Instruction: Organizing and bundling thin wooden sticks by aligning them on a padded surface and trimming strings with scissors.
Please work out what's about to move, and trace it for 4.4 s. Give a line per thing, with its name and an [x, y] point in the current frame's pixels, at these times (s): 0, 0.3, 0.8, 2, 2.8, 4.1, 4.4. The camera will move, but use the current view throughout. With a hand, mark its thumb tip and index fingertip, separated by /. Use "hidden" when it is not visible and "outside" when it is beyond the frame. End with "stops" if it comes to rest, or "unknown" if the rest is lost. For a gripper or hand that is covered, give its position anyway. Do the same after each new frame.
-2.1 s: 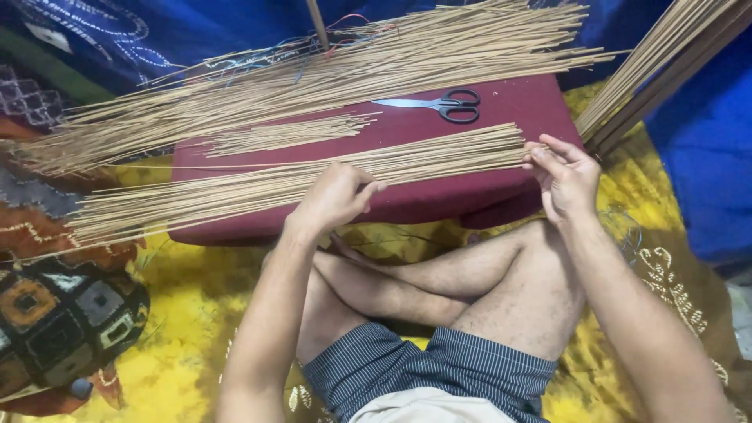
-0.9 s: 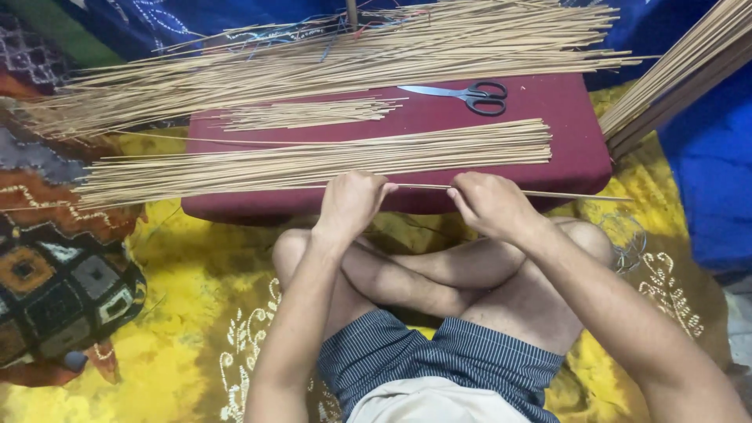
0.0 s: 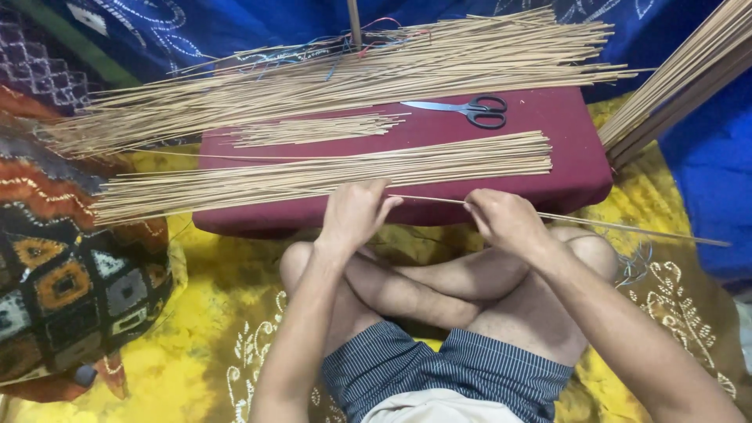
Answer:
black-handled scissors: [465, 109] [465, 109] [465, 109] [465, 109] [465, 109] [460, 110] [452, 127]
pair of thin wooden sticks: [472, 203] [501, 210] [505, 228] [495, 241] [486, 242] [439, 227] [442, 228]
left hand: [394, 203]/[389, 187] [383, 199]/[381, 178] [388, 203]/[390, 182] [379, 193]/[384, 180] [351, 160]/[358, 143] [361, 165]/[376, 157] [365, 165]/[380, 156]
right hand: [471, 210]/[471, 208] [463, 208]/[464, 207] [461, 219]/[459, 218] [447, 218]/[435, 218] [456, 222]/[448, 231] [492, 123]/[493, 110] [485, 141]/[486, 125]

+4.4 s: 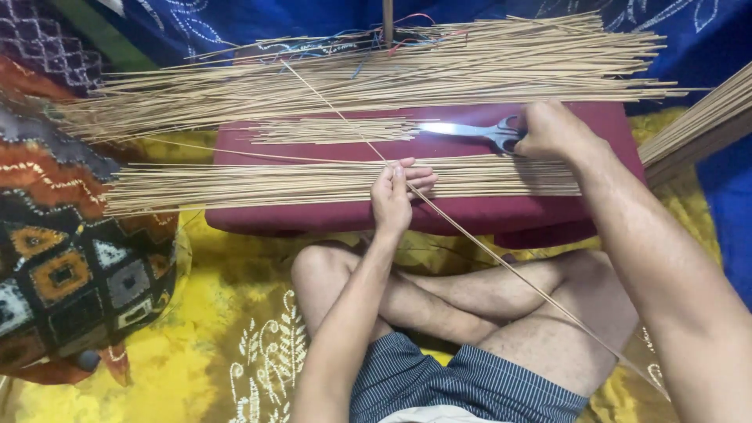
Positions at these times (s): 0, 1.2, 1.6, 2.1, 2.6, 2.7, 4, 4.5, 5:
black-handled scissors: [489, 134] [441, 163] [438, 162] [442, 159] [489, 116] [495, 120] [509, 122] stops
pair of thin wooden sticks: [470, 239] [468, 241] [468, 241] [522, 285] [529, 291] [529, 288] [586, 217] [483, 205] [427, 208]
left hand: [394, 168]/[410, 159] [401, 169]/[417, 163] [402, 169]/[419, 164] [407, 171]/[424, 165] [399, 171]/[415, 164] [399, 171]/[415, 164] [382, 195]/[384, 198] [411, 208]/[406, 210] [437, 213]/[435, 210]
right hand: [521, 150]/[522, 133] [467, 168]/[483, 157] [471, 164]/[479, 155] [461, 177]/[478, 157] [514, 134]/[523, 117] [519, 136]/[527, 118] [497, 206]/[491, 203] [496, 209]/[486, 209] [478, 214]/[475, 211]

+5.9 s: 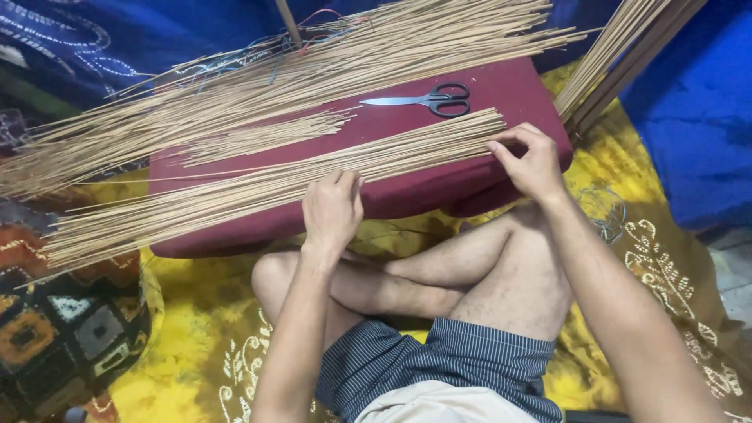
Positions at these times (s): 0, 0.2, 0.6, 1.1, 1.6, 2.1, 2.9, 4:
left hand: [357, 182]/[357, 183] [361, 171]/[360, 172] [355, 165]/[353, 168] [354, 166]/[346, 166] [355, 164]/[351, 164] [355, 165]/[353, 165] [358, 164]/[350, 155] [360, 164]/[348, 145]
right hand: [493, 148]/[492, 141] [502, 138]/[508, 128] [511, 137]/[510, 124] [508, 136]/[507, 126] [500, 141]/[503, 130] [499, 143]/[496, 132] [520, 135]/[513, 123] [481, 141]/[501, 110]

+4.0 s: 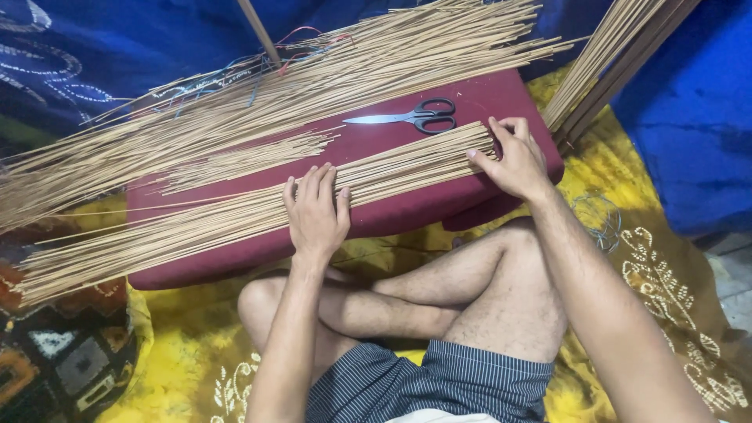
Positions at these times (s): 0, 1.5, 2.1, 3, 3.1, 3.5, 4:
left hand: [348, 188]/[334, 169] [251, 194]/[248, 187] [245, 195]/[248, 190] stops
right hand: [472, 158]/[491, 124] [306, 164]/[301, 142] [294, 151]/[306, 133] [296, 162]/[300, 131] [291, 163]/[292, 133] [273, 170]/[272, 140] [270, 149]/[270, 134]

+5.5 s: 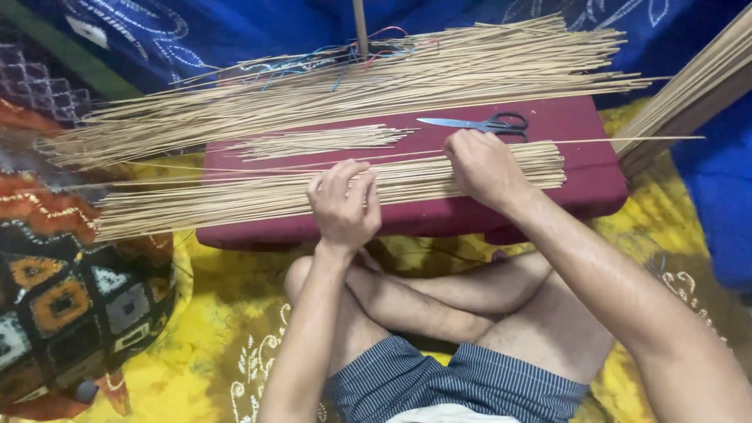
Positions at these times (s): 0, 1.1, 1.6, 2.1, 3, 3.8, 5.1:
long thin wooden stick: [394, 155] [350, 197] [324, 190] [322, 189] [318, 194] [323, 202] [313, 240]
left hand: [373, 180]/[376, 175] [449, 197]/[452, 193] [442, 169]/[442, 170] [439, 173]/[436, 171] [435, 178]/[433, 172] [433, 182]/[431, 187] [459, 230]/[452, 238]
right hand: [451, 155]/[450, 148] [478, 196]/[479, 195] [564, 163]/[558, 162] [553, 165]/[556, 160] [559, 163]/[559, 155] [565, 173]/[579, 154] [491, 232]/[483, 215]

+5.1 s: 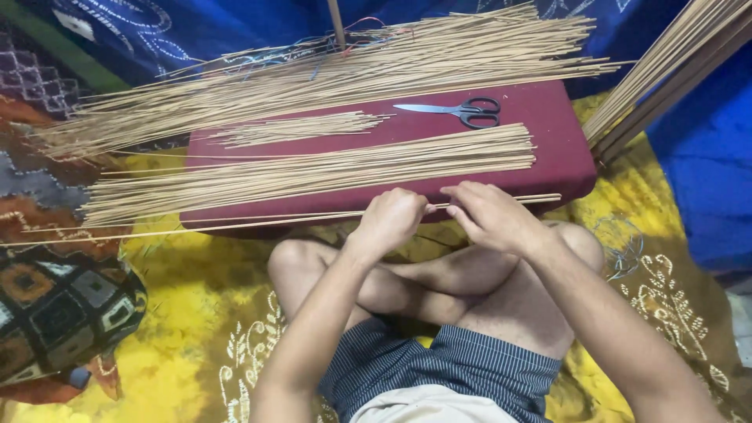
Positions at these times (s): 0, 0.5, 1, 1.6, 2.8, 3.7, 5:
long thin wooden stick: [282, 221] [302, 207] [356, 203] [445, 207] [486, 238] [462, 227] [443, 225]
left hand: [425, 210]/[418, 219] [383, 203]/[383, 202] [406, 206]/[392, 206] [406, 208]/[398, 207] [399, 203]/[395, 209] [373, 172]/[380, 155] [379, 162]/[386, 145]
right hand: [452, 210]/[446, 195] [483, 195]/[485, 197] [465, 206]/[464, 206] [440, 214]/[438, 211] [425, 217]/[418, 212] [433, 204]/[421, 212] [433, 211]/[423, 213]

